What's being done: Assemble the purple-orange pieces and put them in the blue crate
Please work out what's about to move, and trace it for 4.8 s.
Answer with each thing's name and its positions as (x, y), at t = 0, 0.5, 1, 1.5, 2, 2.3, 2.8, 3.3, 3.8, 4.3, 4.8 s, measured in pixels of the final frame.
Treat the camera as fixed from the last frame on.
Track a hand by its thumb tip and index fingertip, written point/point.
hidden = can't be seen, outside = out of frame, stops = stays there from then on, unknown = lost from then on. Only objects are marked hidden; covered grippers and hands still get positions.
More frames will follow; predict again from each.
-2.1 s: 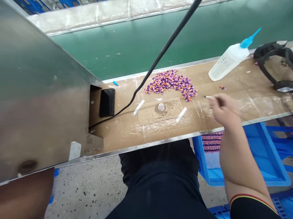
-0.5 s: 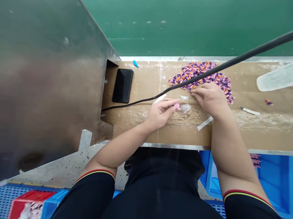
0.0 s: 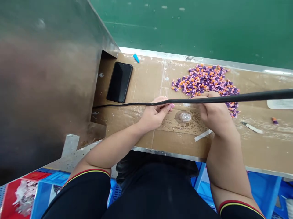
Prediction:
purple-orange toy piece: (193, 104) (192, 109) (191, 115) (186, 117) (187, 116) (187, 115) (183, 115) (185, 115) (178, 115) (175, 116) (175, 117)
small pink toy piece: (172, 106) (173, 109) (174, 107) (173, 106) (174, 110) (175, 112) (174, 112) (174, 113) (171, 112) (172, 114) (172, 116)
left hand: (174, 106)/(174, 109) (173, 109)/(178, 112) (175, 107)/(179, 109) (176, 105)/(180, 103) (179, 112)/(177, 109) (179, 114)/(176, 111) (173, 119)/(181, 117) (173, 116)/(179, 112) (171, 115)/(172, 111) (171, 117)/(173, 111) (172, 119)/(176, 117)
right hand: (197, 102)/(190, 101) (196, 110)/(193, 114) (193, 117)/(187, 116) (189, 118)/(184, 118) (188, 118)/(185, 119) (188, 115)/(183, 115) (185, 114)/(182, 112) (186, 114)/(185, 111) (176, 118)/(175, 114) (174, 118)/(172, 117) (174, 120)/(172, 119)

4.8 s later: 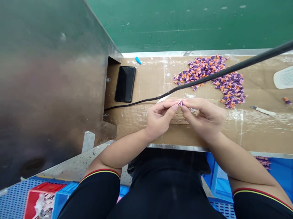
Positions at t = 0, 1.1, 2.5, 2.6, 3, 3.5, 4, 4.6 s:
purple-orange toy piece: (181, 104) (186, 103) (185, 109) (187, 108) (195, 104) (194, 106) (195, 107) (192, 105)
small pink toy piece: (179, 103) (184, 103) (181, 109) (180, 108) (179, 105) (179, 105) (179, 106) (177, 104)
left hand: (179, 106)/(182, 104) (180, 113)/(187, 104) (186, 110)/(184, 104) (185, 109)/(184, 104) (186, 112)/(178, 104) (185, 108)/(178, 105) (183, 106)/(179, 105) (182, 103)/(178, 103)
right hand: (181, 108)/(179, 106) (184, 108)/(183, 107) (184, 109)/(184, 110) (186, 109)/(186, 109) (196, 105)/(194, 106) (194, 107)/(194, 110) (196, 107)/(195, 109) (192, 106)/(189, 105)

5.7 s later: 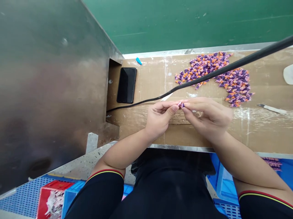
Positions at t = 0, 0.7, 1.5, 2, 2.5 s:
purple-orange toy piece: (182, 105) (187, 104) (215, 102) (245, 123) outside
small pink toy piece: (179, 105) (185, 104) (210, 102) (241, 122) outside
left hand: (181, 106)/(180, 104) (183, 112)/(186, 104) (184, 111)/(182, 93) (186, 111)/(184, 101) (186, 108)/(180, 102)
right hand: (181, 109)/(180, 107) (184, 108)/(185, 106) (215, 104)/(210, 102) (248, 125)/(239, 118) (289, 145)/(287, 140)

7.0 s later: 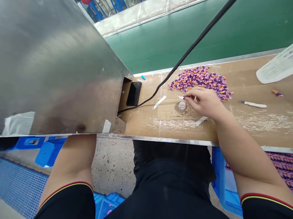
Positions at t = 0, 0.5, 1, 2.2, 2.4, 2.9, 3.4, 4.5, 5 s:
purple-orange toy piece: (184, 98) (186, 99) (186, 93) (178, 100) (179, 97) (176, 99) stops
small pink toy piece: hidden hidden (120, 139) (175, 103) (172, 98) (172, 98) (173, 99) stops
right hand: (185, 98)/(182, 99) (187, 99)/(184, 101) (188, 94)/(185, 93) (177, 99)/(179, 100) (178, 96)/(181, 97) (175, 102)/(176, 100) (174, 102)/(174, 102) (176, 102)/(174, 102) (177, 102)/(175, 101)

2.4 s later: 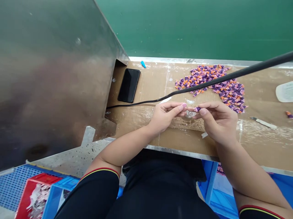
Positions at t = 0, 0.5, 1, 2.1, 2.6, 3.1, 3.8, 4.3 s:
purple-orange toy piece: (197, 109) (191, 110) (190, 110) (193, 111) (193, 111) (190, 125) (191, 132) (199, 116)
small pink toy piece: (185, 106) (186, 108) (187, 109) (191, 109) (190, 111) (187, 125) (187, 133) (195, 115)
left hand: (188, 107)/(188, 107) (188, 111)/(187, 109) (189, 112)/(187, 110) (187, 119)/(197, 111) (186, 119)/(197, 112) (190, 129)/(187, 126) (192, 137)/(188, 133) (192, 133)/(185, 117)
right hand: (198, 109)/(198, 108) (189, 113)/(191, 112) (187, 113)/(188, 113) (191, 113)/(190, 116) (191, 113)/(192, 114) (192, 124)/(189, 126) (192, 134)/(189, 135) (196, 116)/(193, 115)

